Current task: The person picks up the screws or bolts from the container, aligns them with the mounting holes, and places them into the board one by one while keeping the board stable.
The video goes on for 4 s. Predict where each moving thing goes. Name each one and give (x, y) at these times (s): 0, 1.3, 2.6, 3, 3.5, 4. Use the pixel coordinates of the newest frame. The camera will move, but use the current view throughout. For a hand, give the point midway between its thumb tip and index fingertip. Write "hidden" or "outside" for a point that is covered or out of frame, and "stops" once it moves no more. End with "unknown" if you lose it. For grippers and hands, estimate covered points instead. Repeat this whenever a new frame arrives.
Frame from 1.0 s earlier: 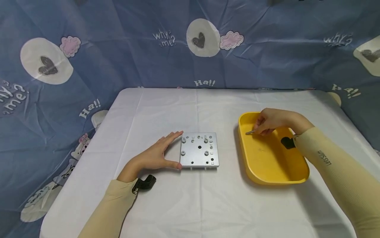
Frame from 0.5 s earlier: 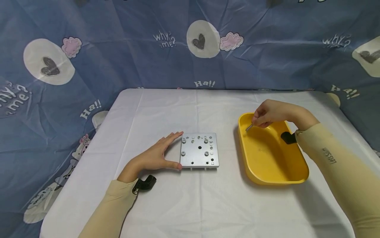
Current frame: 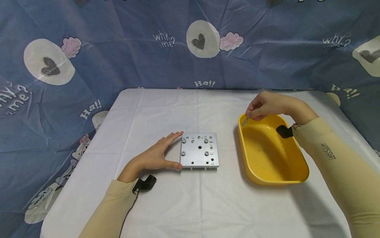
silver bolt: (245, 122) (218, 121) (201, 142) stops
right hand: (243, 117) (215, 117) (198, 137) (197, 138) (194, 138) (194, 138)

